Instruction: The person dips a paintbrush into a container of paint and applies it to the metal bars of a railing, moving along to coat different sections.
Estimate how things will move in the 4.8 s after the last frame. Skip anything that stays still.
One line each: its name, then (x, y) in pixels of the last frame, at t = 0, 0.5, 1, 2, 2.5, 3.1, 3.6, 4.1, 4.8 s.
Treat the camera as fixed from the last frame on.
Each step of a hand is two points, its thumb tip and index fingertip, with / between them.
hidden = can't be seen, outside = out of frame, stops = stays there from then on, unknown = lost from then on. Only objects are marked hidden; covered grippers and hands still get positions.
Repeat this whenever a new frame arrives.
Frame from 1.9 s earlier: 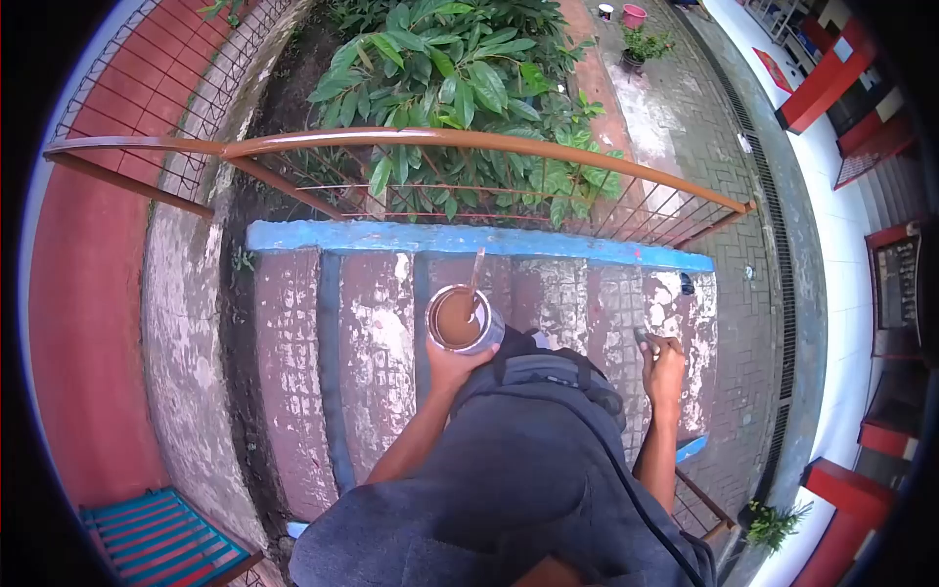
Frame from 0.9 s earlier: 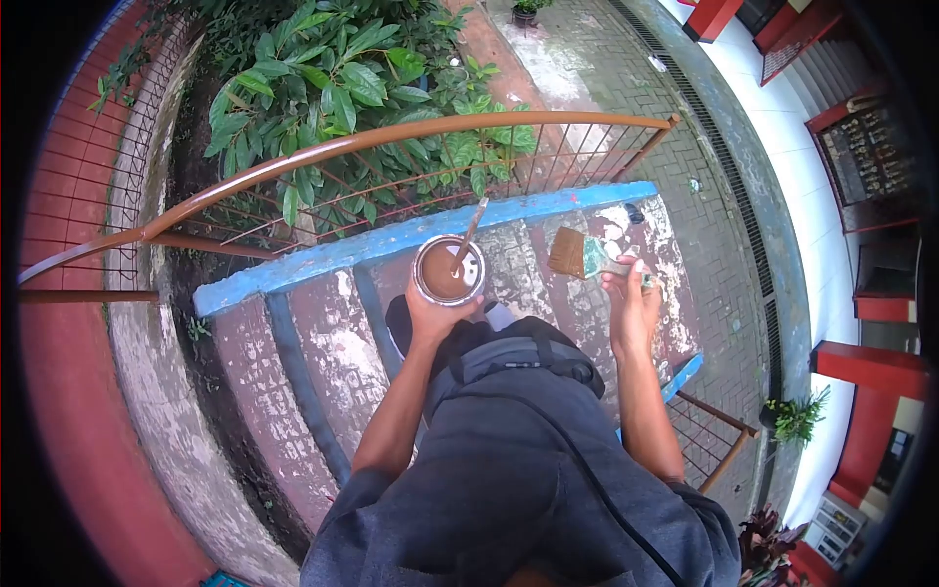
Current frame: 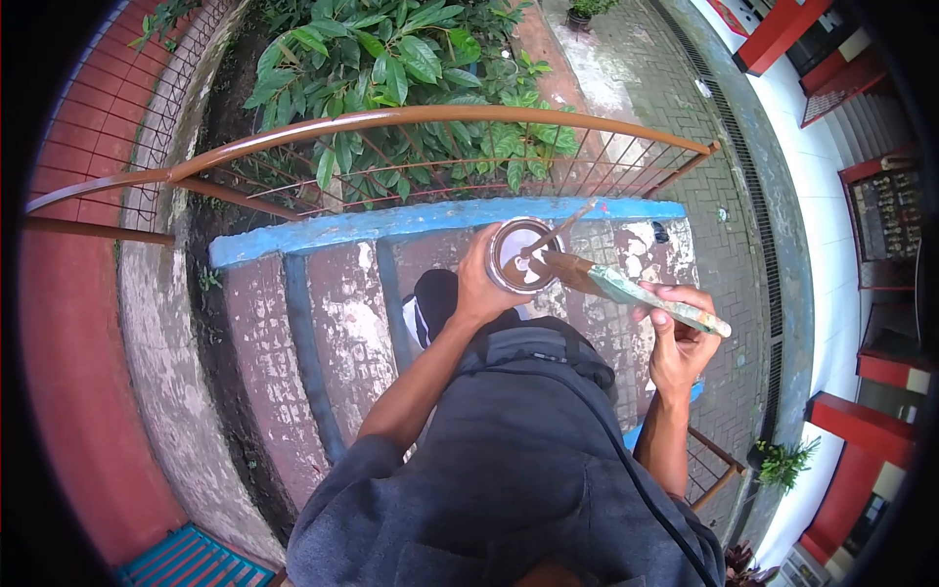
can of brown paint: (525, 257) (540, 275) (536, 275) (508, 255) (503, 242) (524, 236) (559, 232) (568, 182) (588, 109)
green-handled paintbrush: (616, 286) (570, 268) (564, 276) (577, 273) (576, 264) (614, 219) (659, 227) (733, 240) (799, 273)
left hand: (535, 289)/(501, 225) (546, 303)/(522, 236) (547, 302)/(518, 236) (525, 294)/(482, 226) (526, 281)/(482, 211) (548, 281)/(500, 206) (586, 275)/(544, 206) (585, 225)/(571, 160) (600, 145)/(589, 96)
right hand: (654, 306)/(664, 291) (565, 267)/(576, 258) (581, 275)/(586, 272) (610, 310)/(629, 303) (609, 304)/(627, 297) (658, 243)/(647, 238) (689, 257)/(677, 256) (739, 274)/(734, 261) (791, 295)/(789, 281)

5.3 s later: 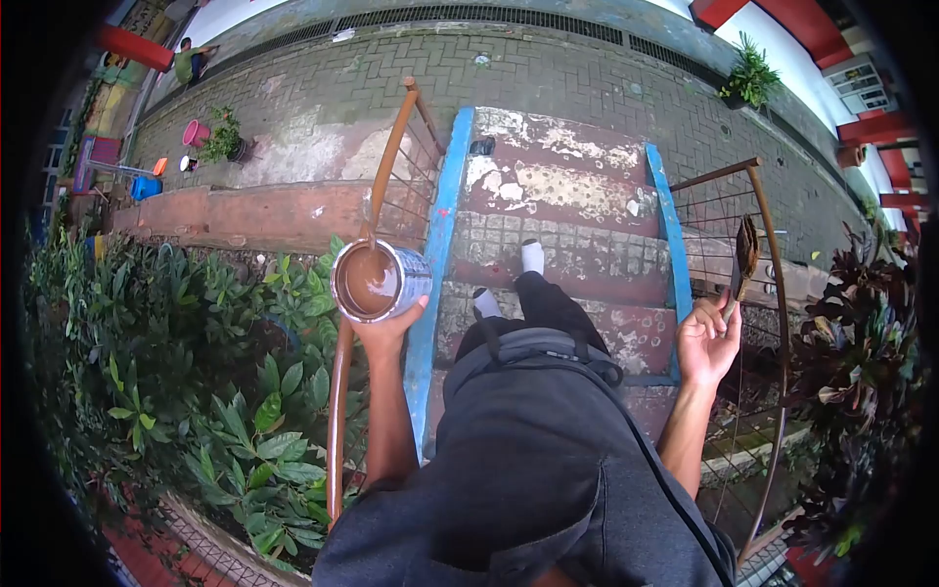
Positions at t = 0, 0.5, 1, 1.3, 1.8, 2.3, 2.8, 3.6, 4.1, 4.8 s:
can of brown paint: (379, 280) (479, 158) (535, 92) (529, 76) (510, 61) (486, 91) (500, 128) (518, 218) (513, 247) (516, 247)
green-handled paintbrush: (741, 270) (700, 151) (705, 140) (684, 123) (643, 55) (554, 13) (496, 35) (479, 144) (484, 170) (488, 162)
left hand: (423, 299)/(363, 266) (509, 174)/(462, 151) (557, 112)/(523, 90) (546, 92)/(517, 73) (531, 73)/(499, 63) (505, 89)/(475, 98) (509, 117)/(493, 139) (515, 202)/(519, 225) (507, 235)/(514, 249) (513, 234)/(522, 255)
right hand: (738, 305)/(730, 291) (707, 169)/(699, 162) (709, 155)/(701, 151) (686, 135)/(679, 134) (647, 65)/(641, 65) (564, 21)/(555, 23) (510, 33)/(504, 41) (483, 134)/(487, 137) (490, 171)/(491, 169) (492, 164)/(493, 162)

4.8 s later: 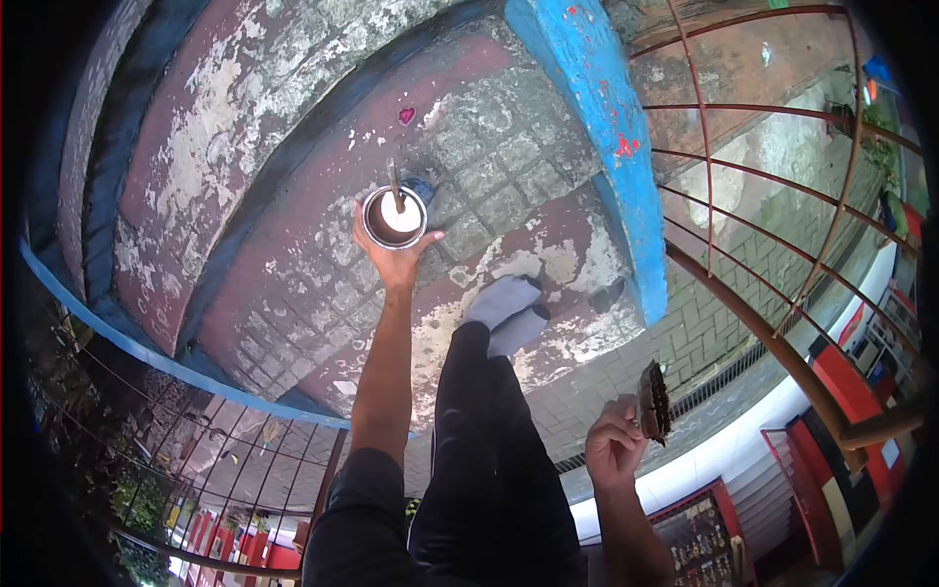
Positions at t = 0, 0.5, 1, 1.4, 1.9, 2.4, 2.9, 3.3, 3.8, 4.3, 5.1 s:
green-handled paintbrush: (650, 406) (768, 545) outside outside outside outside outside outside outside outside outside
left hand: (437, 230)/(371, 207) (395, 550)/(385, 539) outside outside outside outside outside outside outside outside outside
right hand: (638, 407)/(637, 415) (761, 554)/(765, 553) outside outside outside outside outside outside outside outside outside

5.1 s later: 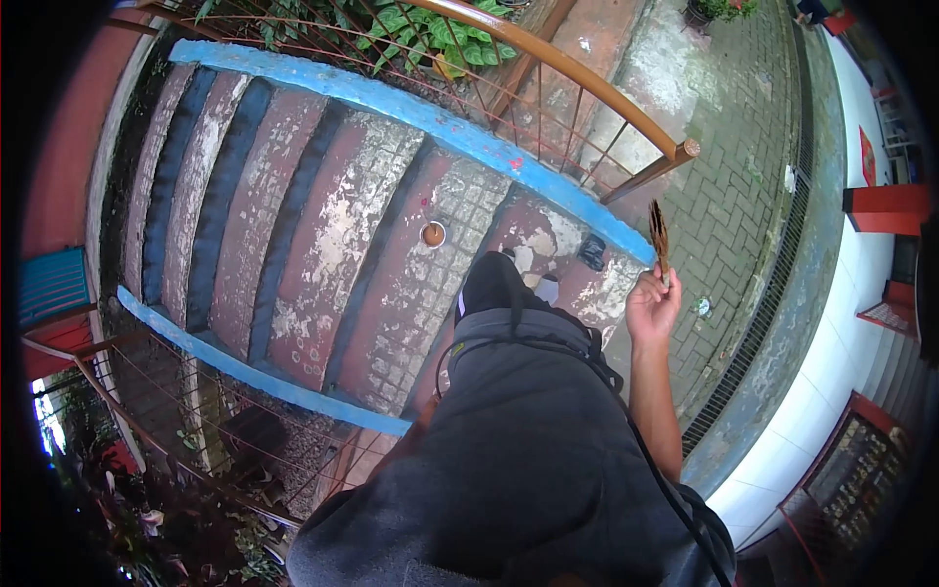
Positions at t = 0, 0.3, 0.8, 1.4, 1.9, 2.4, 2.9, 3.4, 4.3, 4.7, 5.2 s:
green-handled paintbrush: (660, 248) (667, 258) (702, 307) (710, 347) (718, 345) (689, 321) (648, 266) (596, 223) (602, 195) (604, 189) (575, 181)
left hand: (455, 396)/(458, 385) (437, 325)/(439, 318) (596, 378)/(593, 377) (596, 420)/(594, 407) (615, 434)/(607, 427) (608, 358)/(598, 349) (495, 337)/(481, 330) (482, 348)/(477, 347) (552, 269)/(543, 266) (551, 240)/(546, 232) (539, 246)/(532, 235)
right hand: (675, 270)/(663, 270) (678, 282)/(667, 279) (706, 334)/(698, 327) (708, 372)/(702, 363) (716, 370)/(709, 361) (695, 345)/(686, 339) (667, 285)/(662, 286) (608, 243)/(607, 243) (606, 210)/(606, 211) (603, 200)/(604, 203) (568, 191)/(570, 193)

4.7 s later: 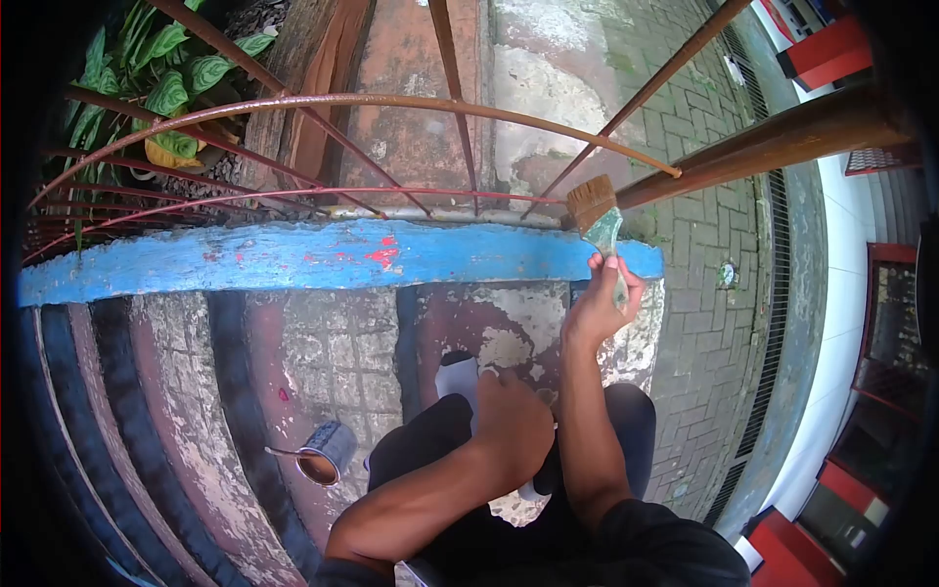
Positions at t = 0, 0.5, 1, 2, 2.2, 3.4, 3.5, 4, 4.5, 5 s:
green-handled paintbrush: (603, 230) (529, 251) (577, 255) (569, 250) (596, 255) (565, 245) (558, 247) (621, 249) (507, 264) (595, 239)
left hand: (542, 440)/(519, 421) (517, 452)/(490, 432) (517, 453)/(488, 432) (525, 448)/(496, 430) (526, 445)/(501, 429) (531, 444)/(502, 428) (531, 444)/(501, 427) (531, 445)/(506, 427) (531, 438)/(509, 422) (505, 438)/(511, 420)
right hand: (613, 261)/(618, 265) (523, 283)/(531, 286) (574, 276)/(581, 277) (568, 276)/(575, 277) (583, 278)/(590, 280) (575, 263)/(576, 273) (563, 273)/(566, 281) (618, 275)/(621, 277) (512, 296)/(523, 299) (588, 270)/(594, 278)

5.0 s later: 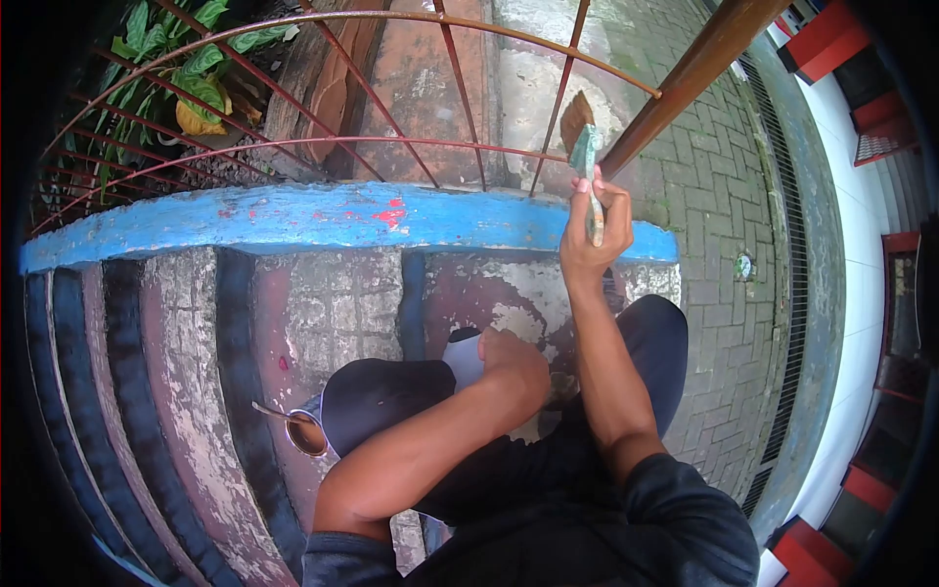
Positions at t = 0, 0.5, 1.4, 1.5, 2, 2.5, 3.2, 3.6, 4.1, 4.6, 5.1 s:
green-handled paintbrush: (585, 153) (601, 156) (583, 144) (537, 152) (614, 149) (589, 137) (551, 139) (616, 143) (557, 133) (613, 149) (549, 134)
left hand: (509, 395)/(516, 377) (520, 395)/(517, 380) (520, 399)/(519, 387) (522, 401)/(522, 388) (520, 403)/(520, 388) (523, 405)/(523, 391) (512, 411)/(513, 394) (515, 407)/(516, 391) (519, 405)/(522, 390) (510, 407)/(513, 392) (510, 418)/(516, 401)
right hand: (582, 185)/(590, 193) (598, 186)/(603, 190) (576, 176)/(585, 184) (536, 186)/(545, 192) (615, 173)/(619, 182) (591, 170)/(601, 175) (548, 172)/(559, 180) (619, 170)/(623, 179) (565, 165)/(574, 172) (612, 173)/(616, 185) (560, 167)/(568, 174)

